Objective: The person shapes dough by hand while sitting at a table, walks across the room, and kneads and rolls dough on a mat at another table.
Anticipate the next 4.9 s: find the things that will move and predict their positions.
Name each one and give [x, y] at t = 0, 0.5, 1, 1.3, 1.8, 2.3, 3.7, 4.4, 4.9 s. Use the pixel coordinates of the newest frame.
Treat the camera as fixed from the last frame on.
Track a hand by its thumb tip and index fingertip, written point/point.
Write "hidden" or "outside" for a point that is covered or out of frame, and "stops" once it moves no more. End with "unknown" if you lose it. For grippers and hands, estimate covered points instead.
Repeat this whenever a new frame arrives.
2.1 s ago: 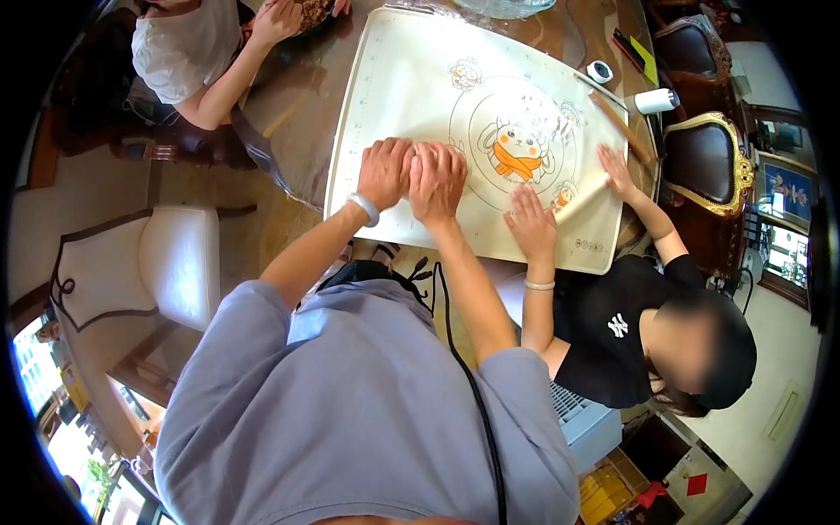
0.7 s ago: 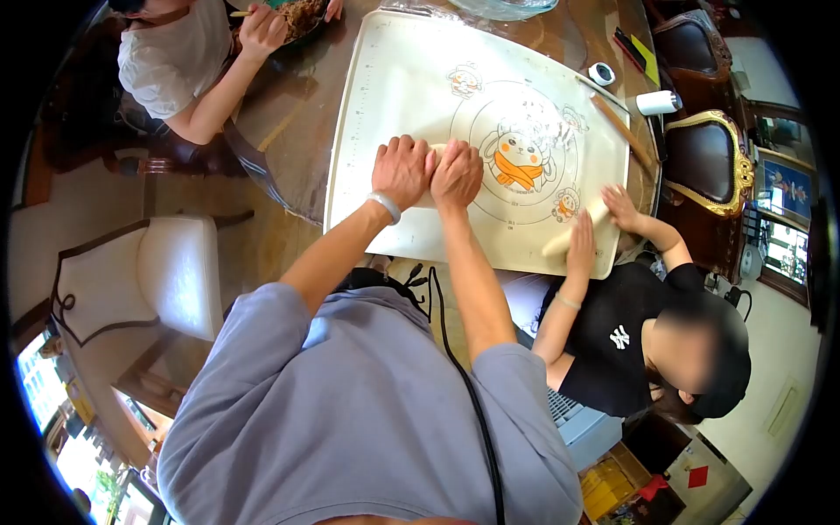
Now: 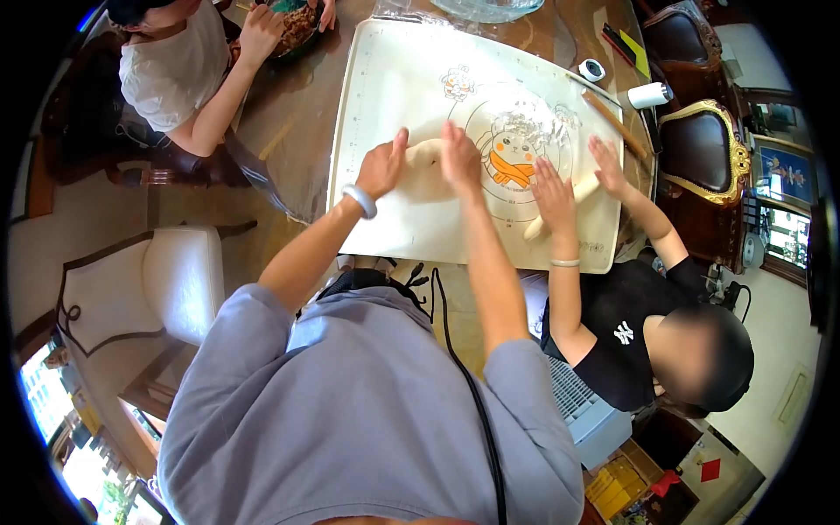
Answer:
thick lump of white dough: [423, 157] [403, 147] [426, 161] [431, 188] [433, 160] [438, 196] [436, 170] [429, 192] [446, 178]
left hand: [403, 131]/[407, 155] [400, 144]/[396, 148] [406, 142]/[399, 154] [435, 183]/[430, 175] [432, 134]/[422, 141] [440, 197]/[438, 168] [431, 145]/[425, 147] [432, 176]/[431, 169] [447, 185]/[442, 163]
right hand: [443, 122]/[441, 134] [412, 108]/[420, 131] [448, 116]/[442, 145] [441, 169]/[442, 164] [435, 119]/[439, 127] [450, 188]/[450, 178] [443, 136]/[446, 140] [430, 173]/[439, 162] [448, 182]/[453, 163]

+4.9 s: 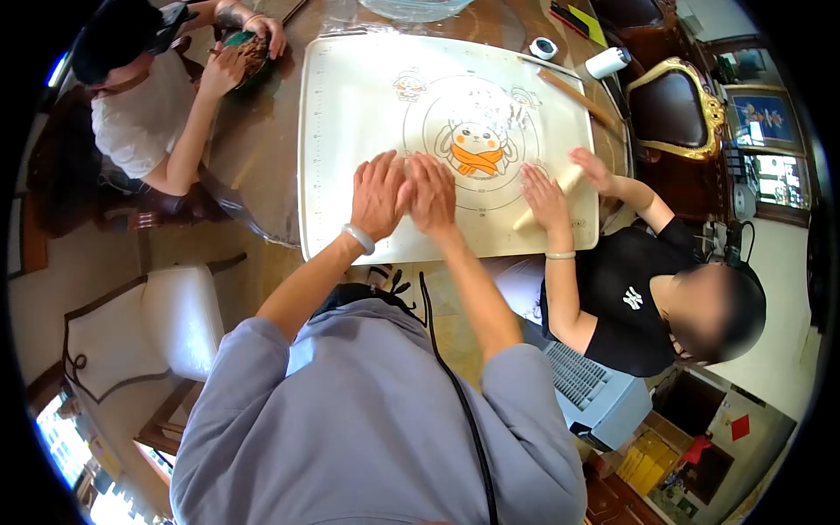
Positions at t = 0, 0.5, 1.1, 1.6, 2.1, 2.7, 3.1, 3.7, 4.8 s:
thick lump of white dough: [407, 175] [409, 165] [400, 185] [401, 178] [390, 208] [393, 205] [393, 169] [395, 155] [396, 155]
left hand: [408, 181]/[401, 161] [408, 138]/[401, 147] [392, 167]/[386, 143] [402, 144]/[389, 157] [379, 209]/[378, 195] [390, 171]/[382, 182] [393, 158]/[385, 150] [394, 125]/[383, 135] [395, 144]/[391, 143]
right hand: [409, 178]/[412, 159] [417, 131]/[419, 141] [413, 175]/[418, 160] [408, 148]/[411, 156] [397, 208]/[400, 189] [395, 170]/[400, 183] [402, 156]/[401, 152] [402, 118]/[406, 129] [407, 134]/[409, 148]

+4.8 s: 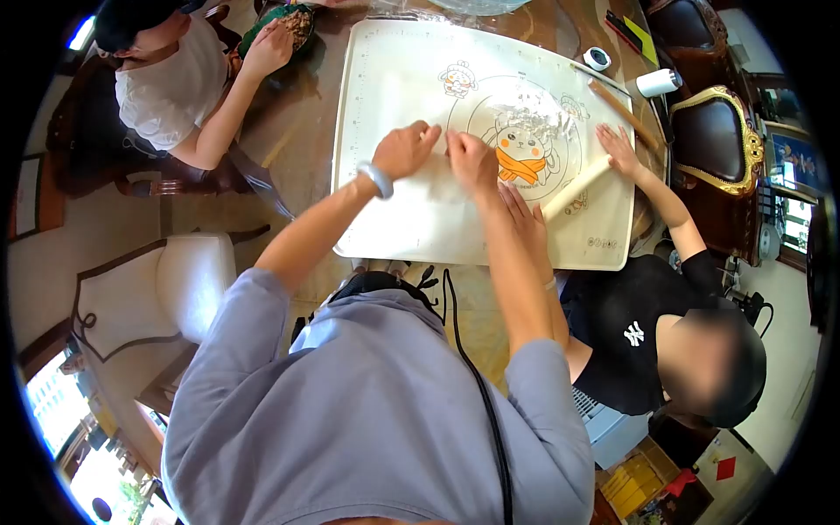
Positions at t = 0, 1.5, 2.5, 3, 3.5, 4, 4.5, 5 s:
thick lump of white dough: [437, 155] [433, 157] [434, 131] [422, 187] [433, 142] [423, 169] [427, 151] [427, 157]
left hand: [438, 144]/[433, 142] [437, 137]/[428, 137] [431, 127]/[424, 125] [424, 189]/[423, 161] [430, 123]/[427, 105] [418, 160]/[417, 150] [421, 127]/[419, 132] [428, 134]/[419, 143]
right hand: [451, 136]/[451, 149] [435, 136]/[446, 138] [443, 128]/[449, 116] [419, 192]/[430, 171] [442, 126]/[450, 113] [425, 170]/[436, 155] [438, 131]/[438, 139] [435, 132]/[440, 136]

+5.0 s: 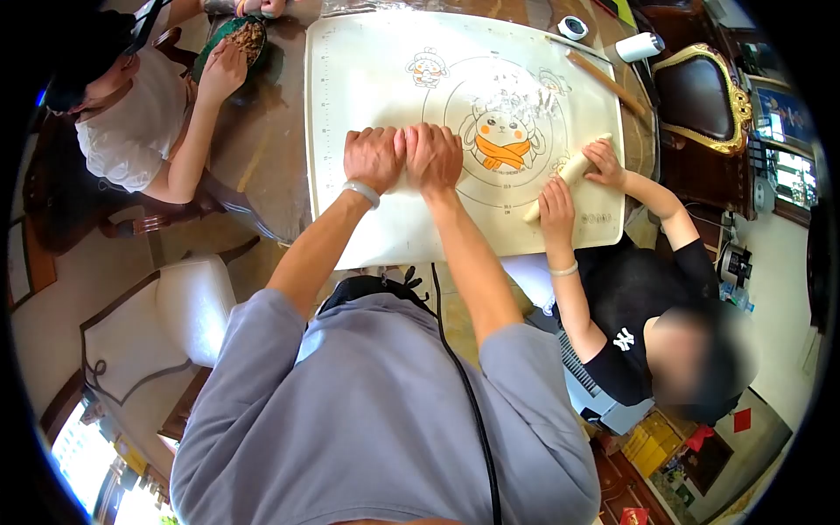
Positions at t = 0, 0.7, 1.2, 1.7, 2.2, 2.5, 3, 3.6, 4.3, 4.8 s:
thick lump of white dough: [404, 157] [411, 163] [387, 181] [384, 182] [391, 163] [390, 196] [391, 176] [376, 209] [382, 183] [386, 168]
left hand: [402, 133]/[394, 143] [408, 179]/[395, 148] [380, 201]/[368, 169] [372, 197]/[373, 167] [380, 162]/[376, 152] [377, 191]/[372, 184] [385, 152]/[375, 161] [371, 204]/[368, 186] [364, 178]/[359, 163] [378, 162]/[362, 160]
right hand: [409, 131]/[415, 133] [426, 147]/[433, 151] [404, 162]/[410, 167] [385, 176]/[392, 162] [398, 138]/[402, 142] [397, 186]/[403, 182] [387, 142]/[399, 152] [382, 198]/[384, 190] [403, 173]/[408, 157] [400, 143]/[406, 148]

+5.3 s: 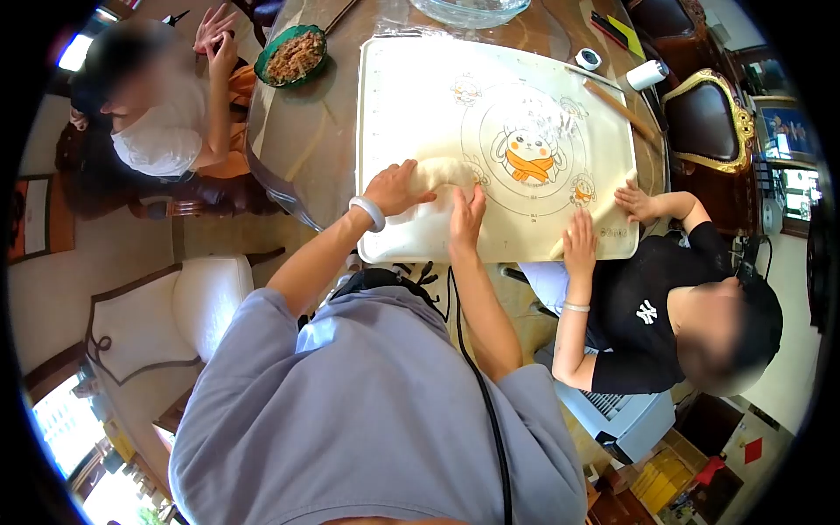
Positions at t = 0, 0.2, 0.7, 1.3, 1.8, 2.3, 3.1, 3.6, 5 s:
thick lump of white dough: [438, 175] [445, 194] [457, 199] [444, 192] [439, 169] [417, 150] hidden hidden hidden
left hand: [432, 197]/[413, 162] [428, 209]/[429, 183] [443, 239]/[444, 184] [460, 226]/[440, 167] [452, 200]/[431, 157] [398, 135]/[420, 144] [548, 450]/[551, 448] [535, 523]/[539, 524] outside
right hand: [461, 188]/[471, 184] [478, 180]/[473, 185] [492, 169]/[494, 166] [463, 164]/[477, 127] [475, 174]/[482, 146] [445, 415]/[450, 406] [470, 497]/[473, 490] [434, 504]/[434, 502] outside

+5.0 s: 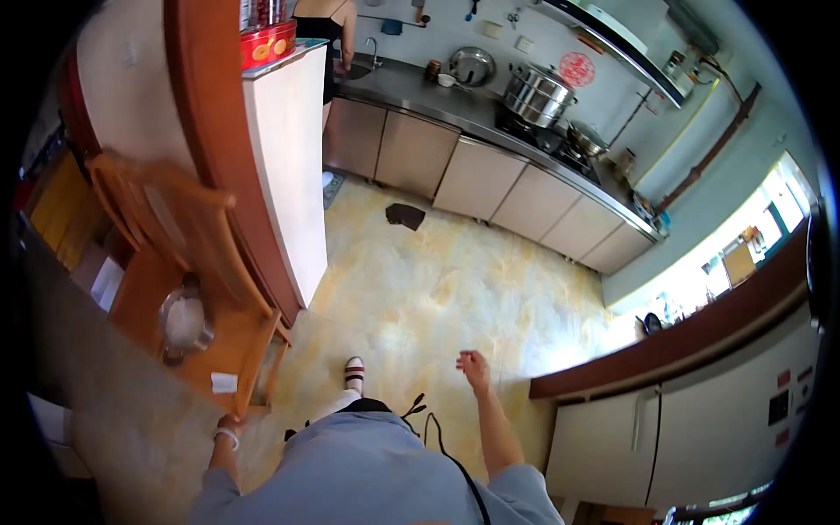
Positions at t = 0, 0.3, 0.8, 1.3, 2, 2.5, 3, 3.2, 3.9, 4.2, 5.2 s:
left hand: [248, 421]/[242, 421] [299, 300]/[297, 305] [330, 244]/[325, 250] [362, 182]/[360, 191] [435, 256]/[435, 260] [387, 198]/[390, 196] [408, 170]/[412, 176] [426, 176]/[429, 185] [483, 340]/[481, 344] [504, 401]/[500, 400] unknown
right hand: [464, 353]/[459, 353] [459, 297]/[456, 301] [460, 160]/[458, 164] [414, 145]/[417, 145] [408, 110]/[398, 117] [427, 28]/[427, 27] [405, 49]/[402, 47] [401, 99]/[394, 100] [357, 200]/[355, 202] [281, 338]/[277, 338] unknown

